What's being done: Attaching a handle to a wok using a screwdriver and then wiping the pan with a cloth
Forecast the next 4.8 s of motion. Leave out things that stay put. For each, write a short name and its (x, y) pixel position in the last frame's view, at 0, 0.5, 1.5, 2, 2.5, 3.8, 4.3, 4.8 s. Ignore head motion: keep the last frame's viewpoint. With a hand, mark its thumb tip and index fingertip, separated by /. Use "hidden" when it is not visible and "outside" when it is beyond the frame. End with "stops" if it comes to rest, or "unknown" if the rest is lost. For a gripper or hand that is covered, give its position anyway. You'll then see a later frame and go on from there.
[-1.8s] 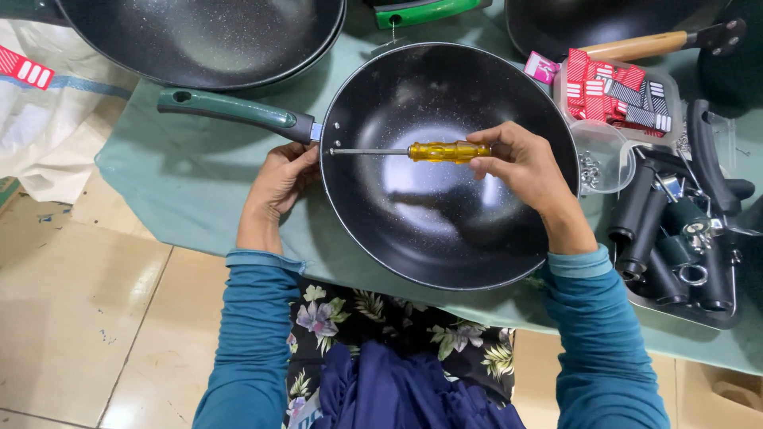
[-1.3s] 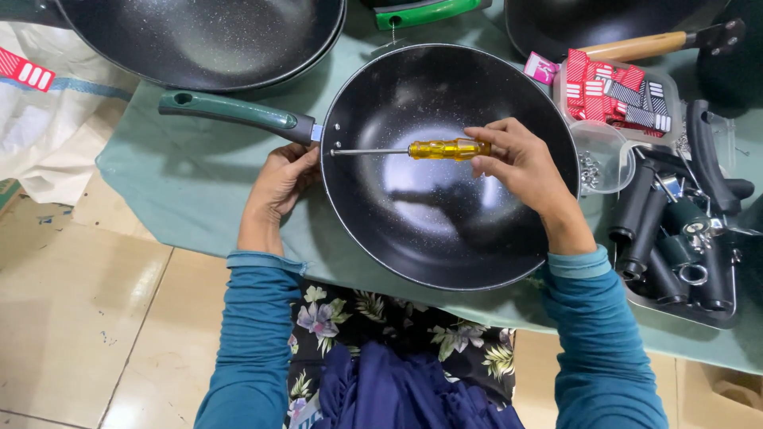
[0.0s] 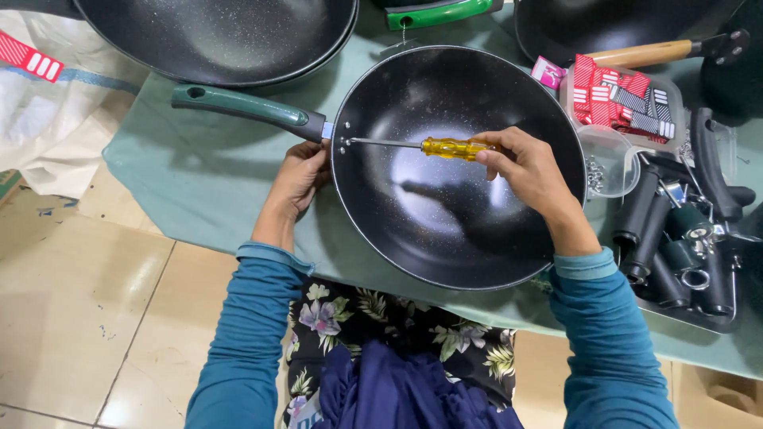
right hand: (478, 153)/(477, 139) (480, 153)/(479, 138) (480, 155)/(478, 131) (487, 147)/(487, 134) (490, 147)/(486, 137) (488, 150)/(487, 135) (487, 151)/(488, 134) (491, 144)/(486, 134)

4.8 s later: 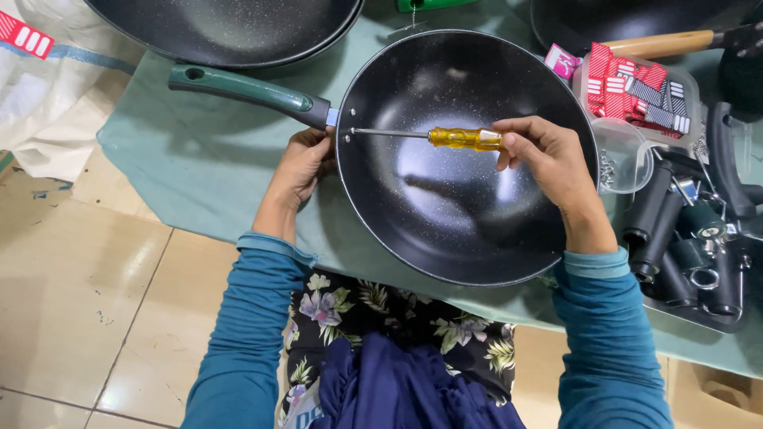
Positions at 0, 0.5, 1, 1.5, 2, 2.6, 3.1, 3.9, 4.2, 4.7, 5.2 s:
yellow-handled screwdriver: (435, 136) (435, 138) (435, 139) (441, 137) (440, 137) (435, 140) (438, 144) (459, 151) (589, 191) (665, 317) (650, 261)
left hand: (347, 126)/(344, 137) (347, 123)/(345, 137) (348, 126)/(345, 138) (341, 129)/(337, 134) (342, 132)/(338, 139) (344, 132)/(339, 138) (344, 131)/(340, 137) (334, 145)/(335, 147) (421, 226)/(423, 223) (618, 352)/(629, 318) (580, 334)/(593, 318)
right hand: (504, 136)/(498, 125) (500, 141)/(495, 129) (497, 142)/(492, 129) (507, 137)/(505, 119) (506, 135)/(504, 118) (495, 136)/(493, 123) (495, 135)/(485, 134) (515, 139)/(512, 125) (640, 223)/(647, 210) (659, 370)/(674, 370) (599, 297)/(608, 292)

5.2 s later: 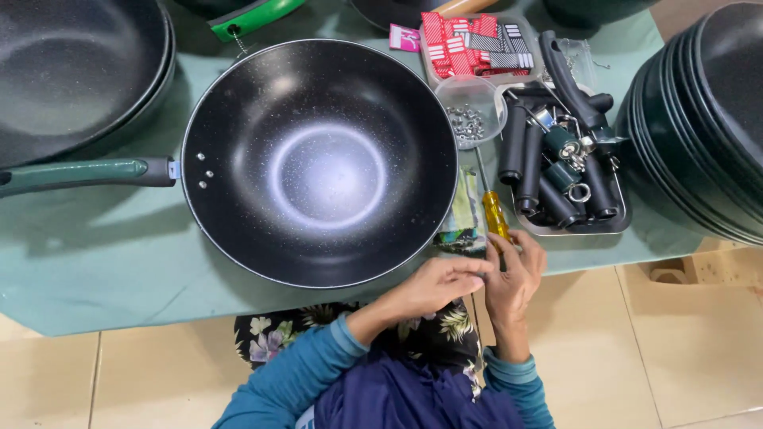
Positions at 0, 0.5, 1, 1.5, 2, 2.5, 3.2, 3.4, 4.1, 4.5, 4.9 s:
black wok with dark green handle: (320, 163) (320, 163) (322, 160) (322, 162) (321, 209) (322, 239) (338, 232) (330, 239) (318, 193) (306, 158) (294, 136)
left hand: (480, 282)/(491, 262) (313, 298)/(327, 285) (206, 230)/(209, 207) (241, 246)/(187, 196) (240, 289)/(186, 249) (235, 336)/(173, 278) (224, 179)/(243, 104) (238, 153)/(266, 97) (187, 211)/(165, 145) (233, 229)/(166, 190) (185, 161)/(159, 132)
right hand: (488, 241)/(493, 234) (464, 171)/(463, 160) (428, 109)/(429, 65) (427, 109)/(420, 77) (446, 157)/(437, 131) (460, 207)/(458, 176) (454, 176)/(448, 186) (448, 197)/(446, 194) (429, 215)/(428, 200) (389, 214)/(401, 190) (354, 229)/(398, 190)

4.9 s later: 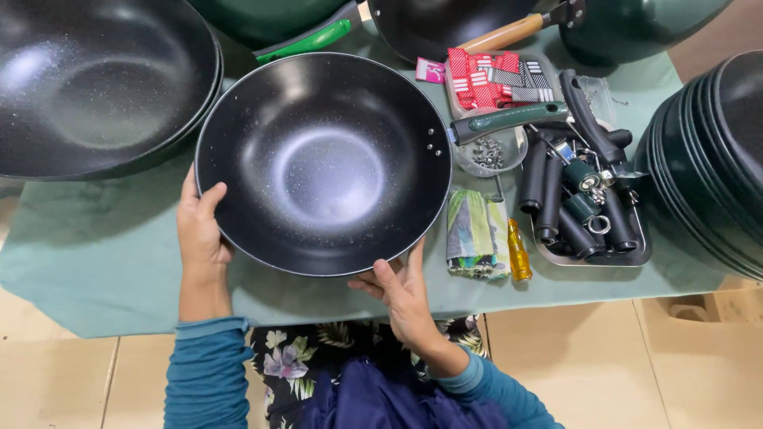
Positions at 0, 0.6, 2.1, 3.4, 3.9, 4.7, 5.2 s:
black wok with dark green handle: (323, 164) (321, 161) (314, 169) (305, 184) stops
red patterned tag: hidden hidden hidden (475, 110) (534, 117) (543, 117) (547, 121)
left hand: (222, 186)/(201, 158) (216, 164)/(215, 146) (226, 208)/(187, 179) (451, 124)/(465, 113) (529, 116)/(522, 115) (543, 113)/(550, 106) (551, 112)/(544, 122)
right hand: (381, 261)/(423, 224) (372, 273)/(403, 229) (555, 202)/(545, 198) (492, 103)/(491, 101) (562, 89)/(560, 99) (567, 111)/(564, 108) (574, 96)/(583, 100)

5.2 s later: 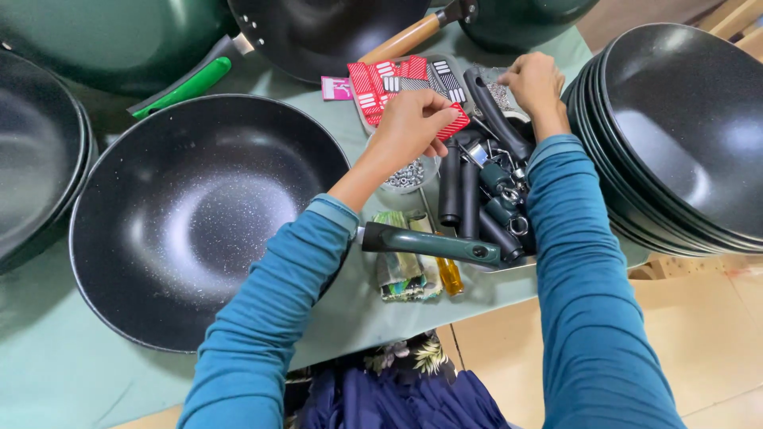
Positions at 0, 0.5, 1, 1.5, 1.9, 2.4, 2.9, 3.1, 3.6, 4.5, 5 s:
red patterned tag: (453, 122) (438, 157) (396, 281) (369, 342) (363, 348) (362, 360) (360, 359) (362, 360) (371, 360) (364, 376) (369, 372)
thin tag fastener string: hidden (487, 95) (412, 258) (385, 313) (367, 335) (359, 342) (364, 353) (366, 348) (374, 341) (366, 342) (358, 339)
left hand: (455, 112)/(451, 123) (439, 146)/(436, 157) (391, 271)/(403, 264) (367, 327)/(375, 317) (357, 325)/(372, 314) (357, 330)/(368, 319) (357, 336)/(371, 325) (349, 326)/(372, 326) (368, 333)/(376, 335) (354, 325)/(370, 320) (357, 323)/(369, 316)
right hand: (496, 78)/(506, 80) (504, 73)/(503, 78) (420, 252)/(421, 247) (401, 304)/(391, 303) (383, 338)/(373, 327) (365, 350)/(363, 341) (373, 355)/(375, 350) (376, 352)/(382, 346) (377, 346)/(378, 344) (367, 351)/(369, 351) (355, 350)/(354, 349)

